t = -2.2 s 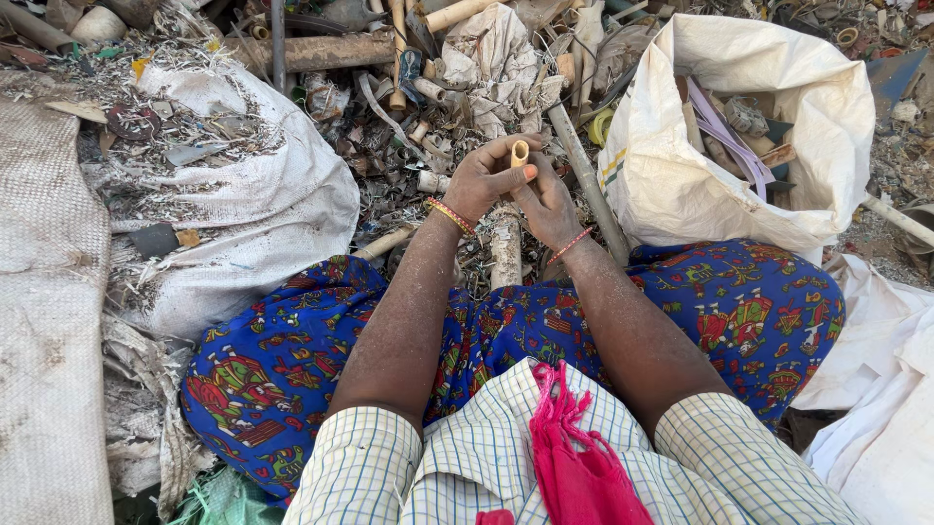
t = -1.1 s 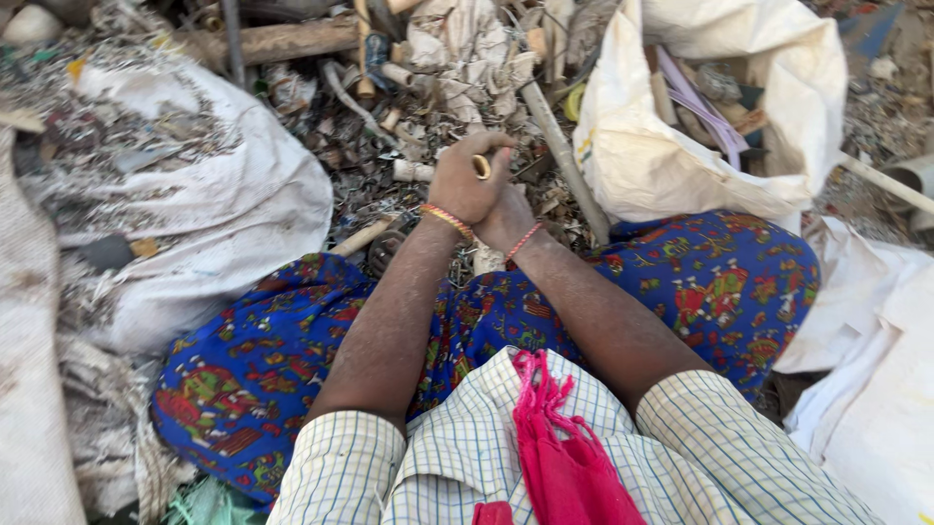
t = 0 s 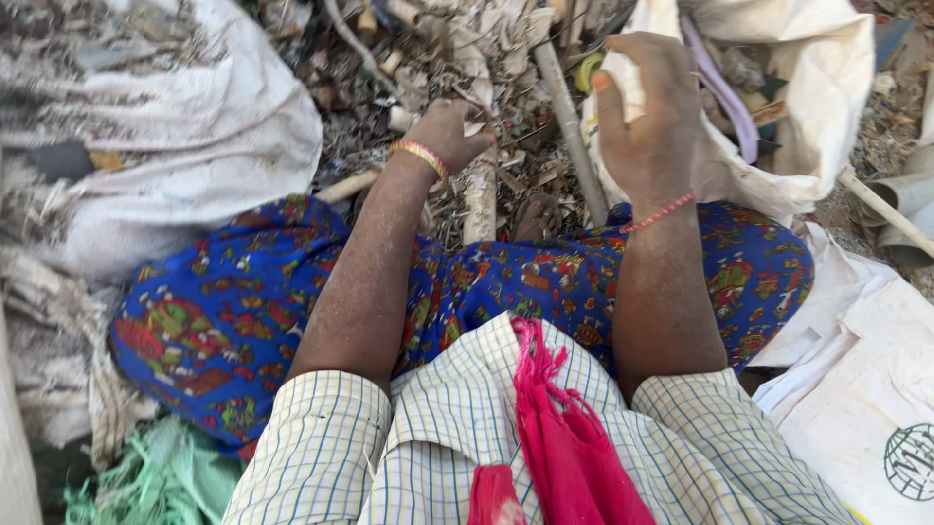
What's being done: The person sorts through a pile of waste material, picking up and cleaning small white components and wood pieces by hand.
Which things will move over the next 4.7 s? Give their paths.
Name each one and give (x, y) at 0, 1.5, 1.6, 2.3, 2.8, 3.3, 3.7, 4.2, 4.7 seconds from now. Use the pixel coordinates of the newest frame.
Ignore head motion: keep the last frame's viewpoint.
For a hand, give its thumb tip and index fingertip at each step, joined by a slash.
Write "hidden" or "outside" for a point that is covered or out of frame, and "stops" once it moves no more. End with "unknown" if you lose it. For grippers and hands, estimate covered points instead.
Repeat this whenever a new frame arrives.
bunch of small plastic scraps: hidden hidden hidden hidden hidden (462, 133) (435, 111) (448, 139) (433, 135)
left hand: (494, 142)/(472, 115) (458, 167)/(427, 160) (457, 170)/(428, 164) (458, 172)/(430, 168) (460, 181)/(431, 173) (454, 188)/(437, 180) (446, 110)/(419, 106) (446, 125)/(432, 141) (441, 149)/(420, 148)
right hand: (606, 78)/(620, 50) (517, 153)/(521, 157) (525, 145)/(530, 162) (515, 147)/(534, 102) (505, 161)/(504, 132) (460, 139)/(452, 137) (449, 97)/(449, 104) (496, 188)/(498, 174) (472, 135)/(481, 138)

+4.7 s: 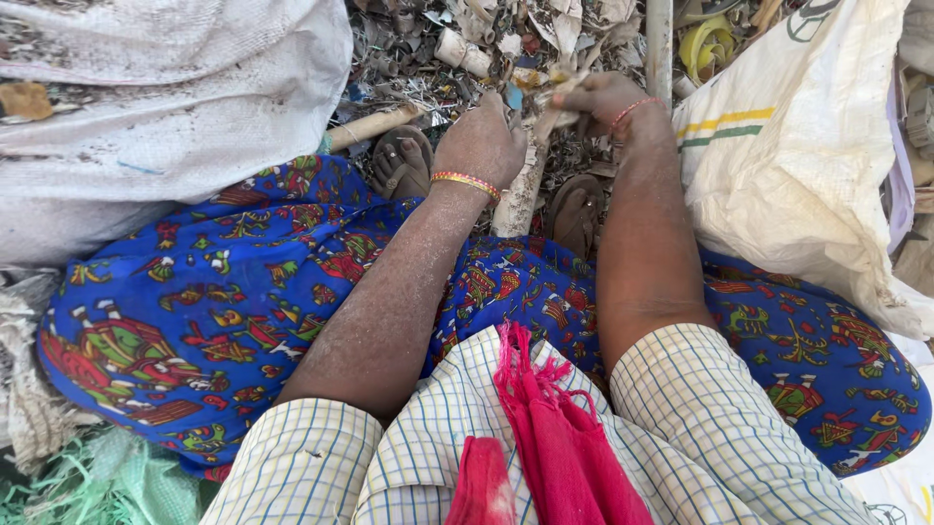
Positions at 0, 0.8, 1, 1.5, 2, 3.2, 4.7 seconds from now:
bunch of small plastic scraps: (514, 105) (497, 107) (488, 92) (491, 101) (476, 85) (463, 86) (484, 87)
left hand: (519, 128)/(491, 116) (487, 94)/(479, 67) (494, 97)/(481, 76) (490, 99)/(485, 75) (499, 72)/(468, 72) (478, 74)/(467, 68) (483, 70)/(489, 64)
right hand: (554, 101)/(561, 105) (474, 133)/(467, 105) (509, 117)/(510, 109) (499, 144)/(507, 130) (533, 75)/(532, 70) (554, 48)/(558, 38) (504, 87)/(499, 64)

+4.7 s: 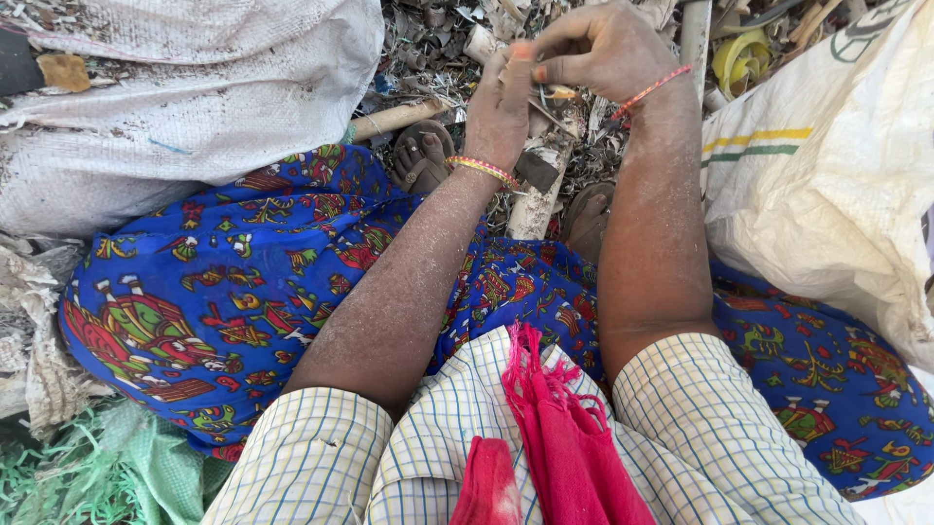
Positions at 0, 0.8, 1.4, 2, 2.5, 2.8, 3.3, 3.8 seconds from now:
left hand: (521, 57)/(525, 52) (513, 51)/(501, 41) (497, 49)/(488, 24) (507, 50)/(500, 34) (512, 55)/(505, 38) (510, 52)/(507, 41) (519, 59)/(508, 50) (524, 73)/(510, 68)
right hand: (541, 76)/(538, 52) (571, 66)/(560, 30) (712, 14)/(708, 15) (548, 103)/(551, 98) (530, 127)/(528, 109) (575, 97)/(574, 87) (605, 58)/(598, 64) (528, 104)/(533, 69)

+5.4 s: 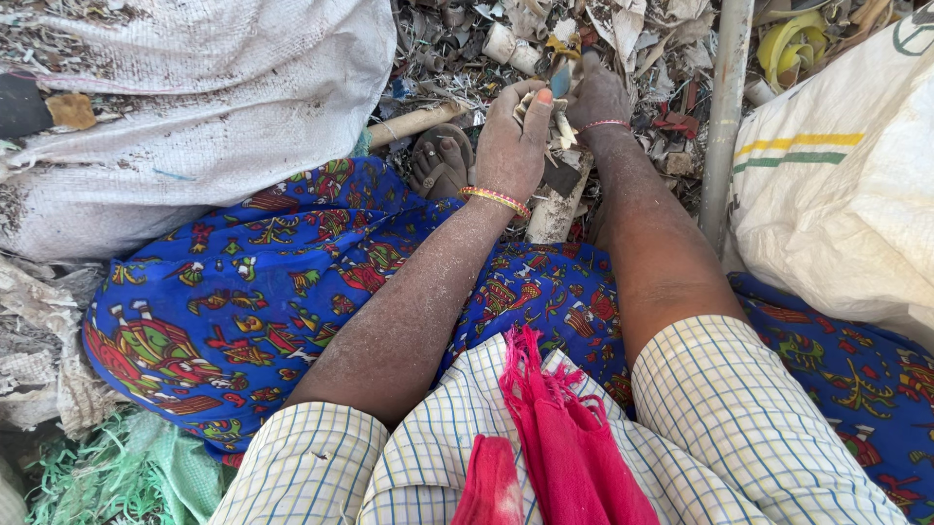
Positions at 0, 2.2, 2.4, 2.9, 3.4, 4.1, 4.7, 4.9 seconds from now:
bunch of small plastic scraps: (549, 108) (515, 78) (519, 82) (517, 91) (524, 94) stops
left hand: (548, 95)/(534, 88) (518, 76)/(512, 55) (517, 80)/(516, 54) (516, 68)/(523, 66) (523, 64)/(529, 66) stops

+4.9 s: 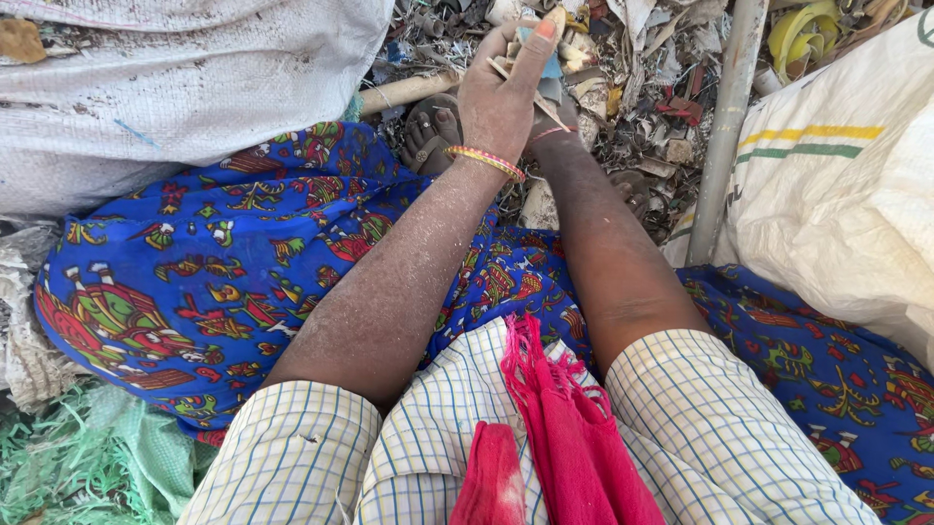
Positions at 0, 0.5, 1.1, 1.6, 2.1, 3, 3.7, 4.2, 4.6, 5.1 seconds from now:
left hand: (547, 38)/(544, 34) (549, 41)/(545, 39) (556, 45)/(548, 42) (561, 46)/(558, 43) (559, 47)/(553, 43) (559, 48)/(552, 43) (528, 22)/(523, 45) (537, 28)/(529, 46) (538, 33)/(528, 54) (537, 40)/(531, 50)
right hand: (503, 104)/(509, 73) (585, 63)/(585, 60) (632, 54)/(652, 42) (592, 84)/(597, 61) (635, 50)/(629, 46) (571, 94)/(575, 74) (527, 99)/(531, 95) (548, 79)/(530, 83) (484, 123)/(485, 114) (494, 98)/(476, 91)

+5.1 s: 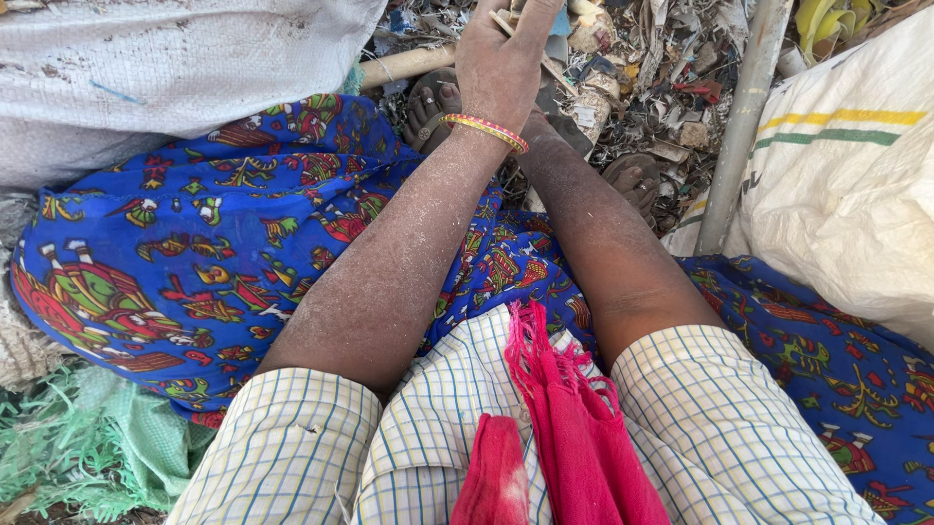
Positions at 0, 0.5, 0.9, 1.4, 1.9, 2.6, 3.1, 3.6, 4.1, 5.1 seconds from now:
bunch of small plastic scraps: (552, 26) (559, 27) (546, 27) (550, 24) (550, 29) (559, 29) (559, 34) (557, 31) (567, 35) (564, 42)
left hand: outside/(543, 12) outside/(551, 1) outside outside outside/(550, 9) outside/(555, 7) (567, 1)/(554, 16) outside/(557, 9) (571, 3)/(559, 16) (572, 10)/(559, 20)
right hand: (499, 67)/(480, 60) (584, 27)/(565, 31) (534, 84)/(539, 72) (644, 10)/outside (511, 104)/(521, 83) (560, 92)/(571, 80) (538, 101)/(542, 85) (602, 38)/(604, 27) outside (566, 102)/(570, 82)

